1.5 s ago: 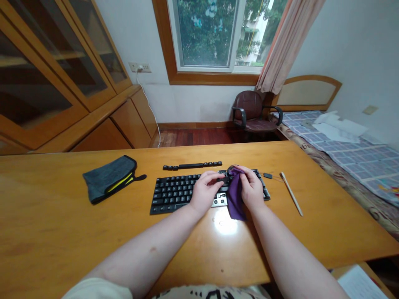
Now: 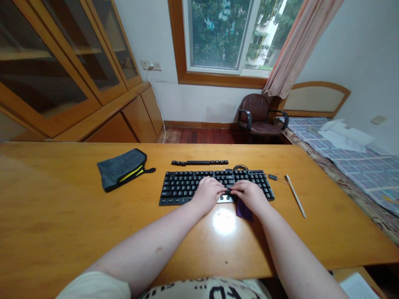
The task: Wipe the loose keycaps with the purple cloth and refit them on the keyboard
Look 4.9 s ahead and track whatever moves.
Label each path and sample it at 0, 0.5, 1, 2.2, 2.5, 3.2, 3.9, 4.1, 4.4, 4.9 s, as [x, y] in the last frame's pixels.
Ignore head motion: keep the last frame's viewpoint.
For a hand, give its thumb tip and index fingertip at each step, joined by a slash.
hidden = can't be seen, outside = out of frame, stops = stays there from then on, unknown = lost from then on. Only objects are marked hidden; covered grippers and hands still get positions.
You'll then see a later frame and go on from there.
purple cloth: [243, 210] [243, 211] [239, 209] [214, 200] [209, 203] [202, 210] [201, 210] [203, 211] [204, 209] [203, 206]
small black keycap: [174, 163] [174, 163] [174, 163] [178, 167] [196, 191] [196, 199] [195, 199] [195, 198] stops
left hand: [226, 193]/[228, 191] [226, 195]/[229, 194] [227, 199]/[229, 195] [178, 169]/[179, 163] [195, 193]/[198, 189] [201, 202]/[203, 196] [199, 204]/[199, 190] [200, 203]/[199, 189] [201, 202]/[200, 193] [198, 200]/[198, 194]
right hand: [232, 191]/[229, 190] [232, 192]/[231, 196] [233, 195]/[232, 198] [215, 188]/[210, 186] [215, 190]/[208, 184] [203, 197]/[198, 195] [198, 202]/[196, 197] [200, 198]/[198, 195] [206, 192]/[205, 192] [210, 190]/[208, 188]

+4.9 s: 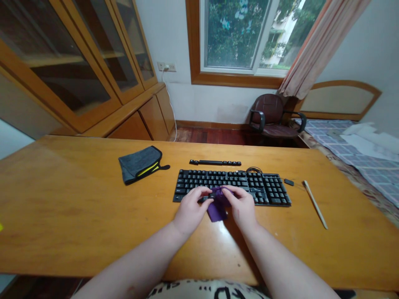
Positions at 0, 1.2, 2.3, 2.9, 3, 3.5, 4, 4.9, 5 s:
small black keycap: [211, 195] [177, 196] stops
small black keycap: [192, 162] [192, 162] [192, 162] [191, 162] [191, 161] [203, 167] [213, 191] [215, 193] [215, 194]
left hand: [212, 199]/[212, 193] [174, 196]/[177, 193] [177, 202]/[180, 196] [190, 164]/[192, 158] [191, 166]/[193, 158] [203, 171]/[201, 164] [216, 197]/[211, 188] [214, 198]/[213, 193] [216, 200]/[213, 194]
right hand: [224, 190]/[222, 187] [229, 186]/[227, 184] [228, 187]/[225, 186] [227, 187]/[225, 185] [227, 187]/[225, 186] [230, 187]/[226, 182] [228, 192]/[227, 186] [218, 198]/[215, 189] [219, 200]/[215, 189]

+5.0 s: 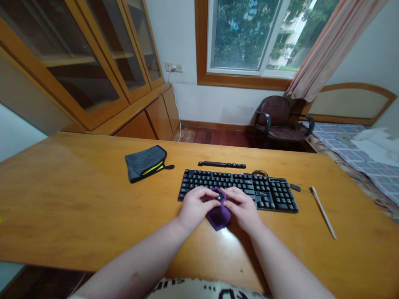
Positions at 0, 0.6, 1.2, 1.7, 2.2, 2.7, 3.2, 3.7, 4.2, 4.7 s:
purple cloth: [219, 213] [220, 211] [218, 209] [220, 210] [222, 207] [228, 205] stops
small black keycap: [219, 197] [220, 194] [219, 192] [220, 198] [217, 198] [213, 197] [187, 194] [188, 196] stops
left hand: [220, 202]/[217, 196] [219, 198]/[218, 192] [216, 198]/[215, 178] [215, 200]/[219, 180] [216, 203]/[221, 185] [211, 200]/[217, 194] [188, 195]/[189, 191] [189, 199]/[190, 194] [188, 196]/[189, 193] [190, 199]/[191, 197]
right hand: [223, 202]/[220, 191] [227, 197]/[224, 194] [223, 199]/[221, 188] [225, 197]/[223, 194] [222, 198]/[221, 195] [239, 186]/[238, 186] stops

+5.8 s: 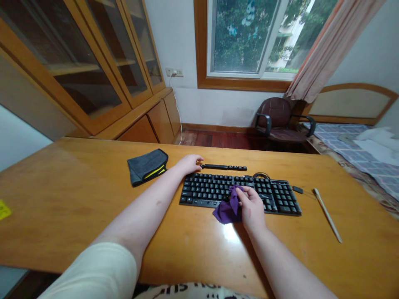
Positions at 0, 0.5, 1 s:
small black keycap: [201, 165] [206, 168] [218, 199]
left hand: [201, 168]/[204, 161] [208, 173]/[207, 165] [218, 204]/[217, 198]
right hand: [238, 189]/[237, 189] [236, 191]/[234, 189] [226, 203]/[222, 194]

